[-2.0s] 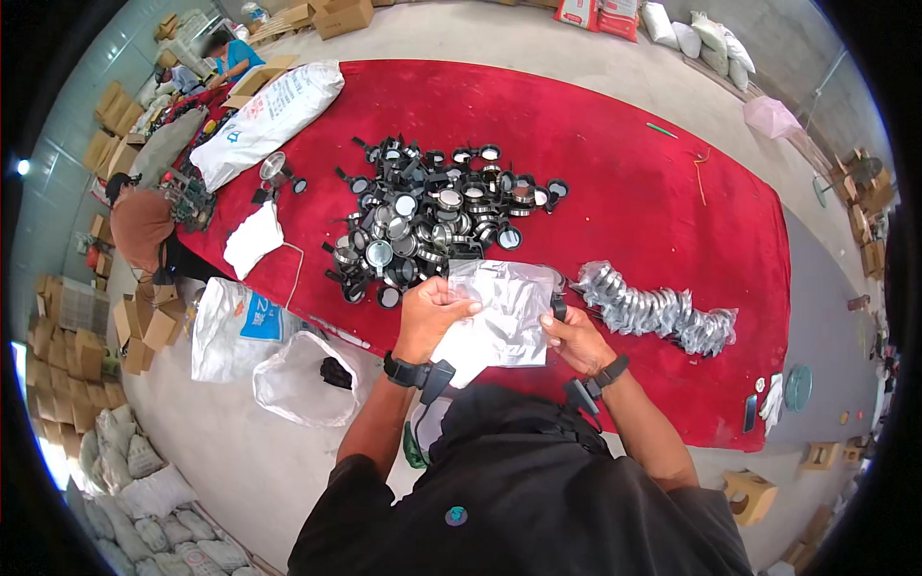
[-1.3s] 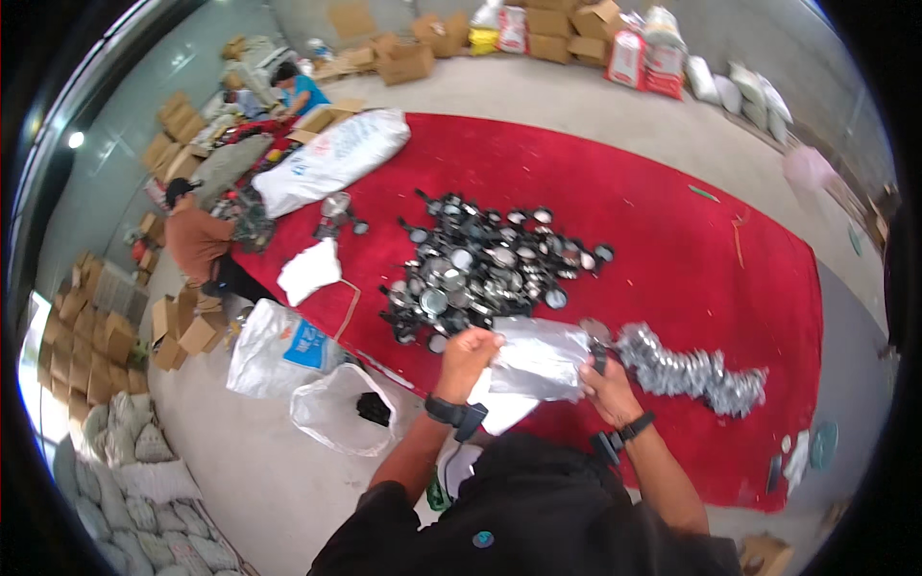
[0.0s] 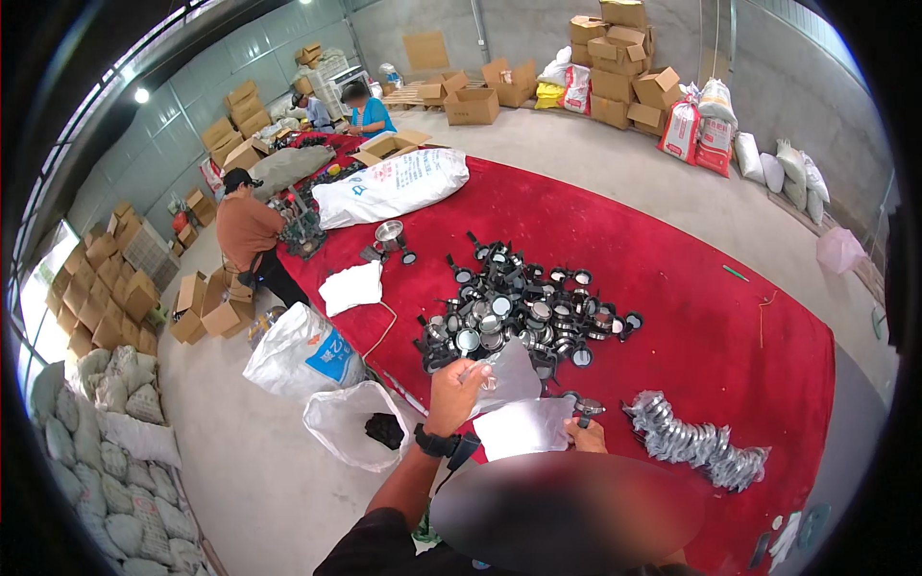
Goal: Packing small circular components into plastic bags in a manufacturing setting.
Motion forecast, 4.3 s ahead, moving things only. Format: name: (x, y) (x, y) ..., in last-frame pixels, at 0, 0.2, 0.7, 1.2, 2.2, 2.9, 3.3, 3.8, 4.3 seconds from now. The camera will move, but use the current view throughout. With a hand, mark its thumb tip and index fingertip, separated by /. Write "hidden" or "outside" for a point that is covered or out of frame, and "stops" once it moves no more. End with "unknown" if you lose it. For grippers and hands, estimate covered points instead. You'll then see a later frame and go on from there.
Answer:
round metal lid with black handle: (588, 408) (597, 407) (582, 390) (579, 379) (609, 384) (607, 390) (608, 391) (606, 392) (619, 397)
clear plastic bag: (514, 392) (507, 389) (535, 404) (544, 412) (568, 416) (577, 434) (574, 430) stops
left hand: (485, 369)/(487, 375) (487, 371)/(483, 379) (516, 377)/(512, 388) (518, 382)/(518, 392) (546, 416)/(536, 404) (567, 424)/(564, 430) (566, 423)/(564, 424) (574, 433)/(571, 424) (557, 426)/(557, 427)
right hand: (564, 422)/(567, 425) (573, 415)/(575, 419) (577, 406)/(565, 411) (617, 387)/(568, 391) (576, 417)/(583, 421) (582, 422)/(581, 424) (587, 422)/(585, 426) (585, 418)/(573, 424) (598, 422)/(587, 427)

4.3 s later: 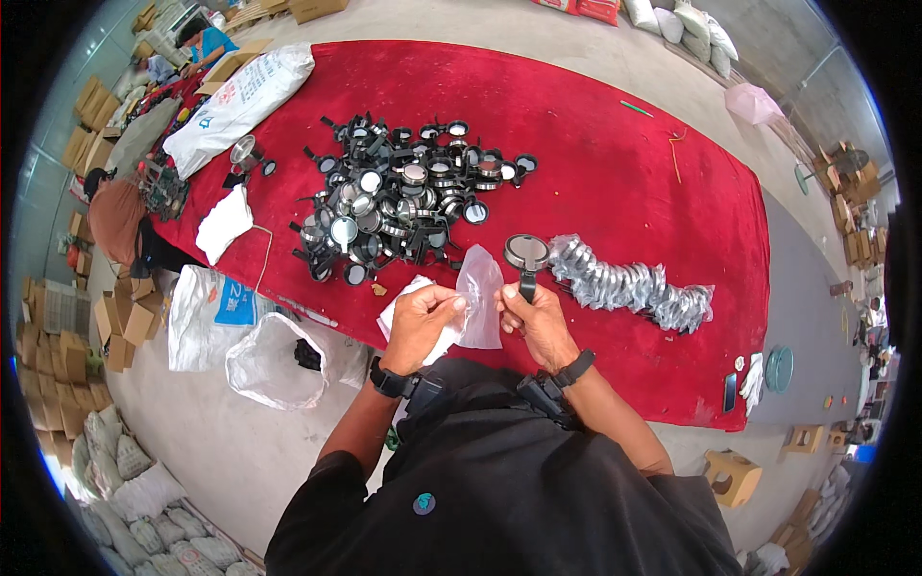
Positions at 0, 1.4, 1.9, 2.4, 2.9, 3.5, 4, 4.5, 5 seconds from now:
round metal lid with black handle: (526, 252) (524, 298) (514, 298) (529, 266) (543, 238) (555, 242) stops
clear plastic bag: (480, 297) (513, 249) (520, 269) (531, 264) (544, 236) (553, 241) stops
round metal lid with black handle: (474, 264) (474, 264) (474, 264) (474, 264) (474, 264) (475, 246) (507, 248) (504, 267) (522, 293)
left hand: (461, 302)/(463, 304) (505, 302)/(499, 299) (523, 304)/(518, 300) (523, 300)/(508, 296) (518, 262)/(525, 258) (494, 267)/(488, 246) (511, 263)/(505, 239) (483, 265)/(502, 247) (428, 340)/(417, 327)
right hand: (508, 287)/(498, 296) (529, 317)/(543, 336) (505, 320)/(509, 325) (498, 313)/(500, 299) (544, 329)/(542, 324) (553, 324)/(550, 322) (554, 318)/(552, 314) (526, 299)/(503, 315) (531, 328)/(518, 343)

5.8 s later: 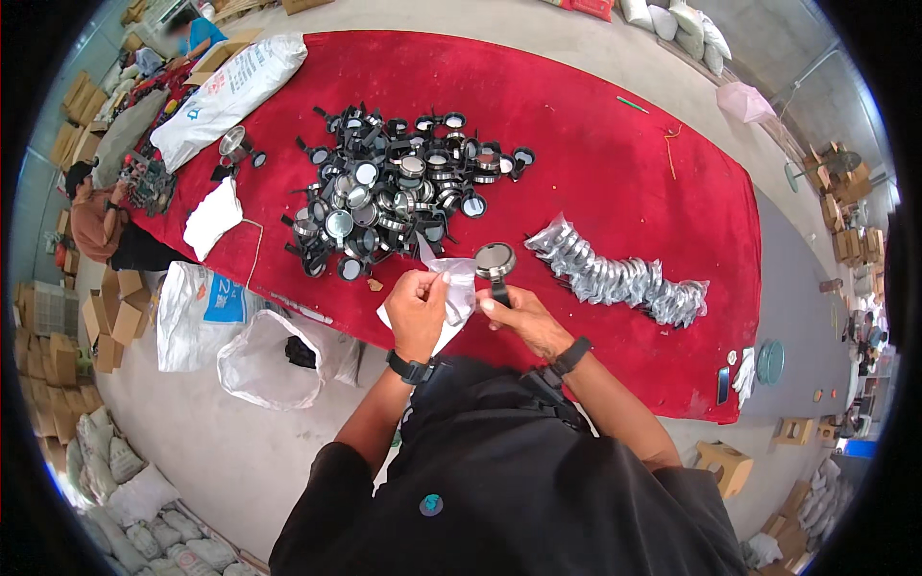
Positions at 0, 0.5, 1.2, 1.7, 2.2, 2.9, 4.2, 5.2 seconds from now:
round metal lid with black handle: (494, 261) (515, 249) (551, 246) (543, 246) (565, 299) (534, 296) (547, 221) (543, 231)
clear plastic bag: (452, 282) (488, 285) (502, 287) (509, 293) (517, 297) (530, 280) (549, 219) (543, 229)
left hand: (446, 275)/(440, 284) (472, 298)/(464, 294) (471, 296)/(473, 302) (491, 287)/(489, 286) (499, 286)/(496, 285) (520, 312)/(527, 307) (530, 239)/(535, 238) (472, 223)/(470, 220)
right hand: (482, 302)/(477, 303) (498, 295)/(502, 298) (532, 281)/(533, 288) (519, 294)/(526, 305) (585, 335)/(588, 351) (528, 334)/(540, 337) (564, 338)/(562, 331) (565, 328)/(563, 325)

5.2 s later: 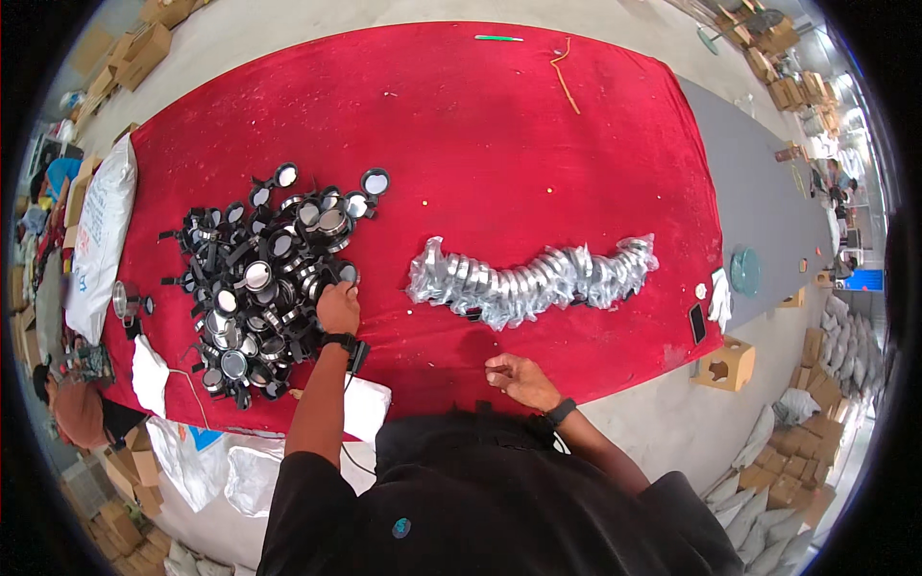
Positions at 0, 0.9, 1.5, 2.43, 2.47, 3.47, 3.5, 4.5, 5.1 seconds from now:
round metal lid with black handle: (346, 275) (385, 452) (382, 446) (390, 431) (390, 431) (353, 386) (354, 386) (385, 402) (403, 395)
clear plastic bag: hidden hidden hidden (351, 397) (352, 395) (347, 419) (348, 419) (370, 434) (372, 435)
clear plastic bag: hidden hidden hidden hidden hidden hidden hidden (305, 440) (289, 483)
left hand: (351, 292)/(348, 288) (353, 429)/(372, 417) (359, 401)/(344, 394) (365, 410)/(354, 405) (365, 409)/(355, 405) (351, 443)/(347, 447) (353, 444)/(350, 448) (293, 459)/(291, 463) (259, 478)/(264, 467)
right hand: (490, 377)/(489, 368) (428, 469)/(416, 440) (413, 456)/(419, 463) (421, 440)/(422, 449) (420, 440)/(420, 450) (368, 424)/(366, 412) (370, 422)/(368, 412) (399, 422)/(400, 415) (404, 421)/(407, 413)

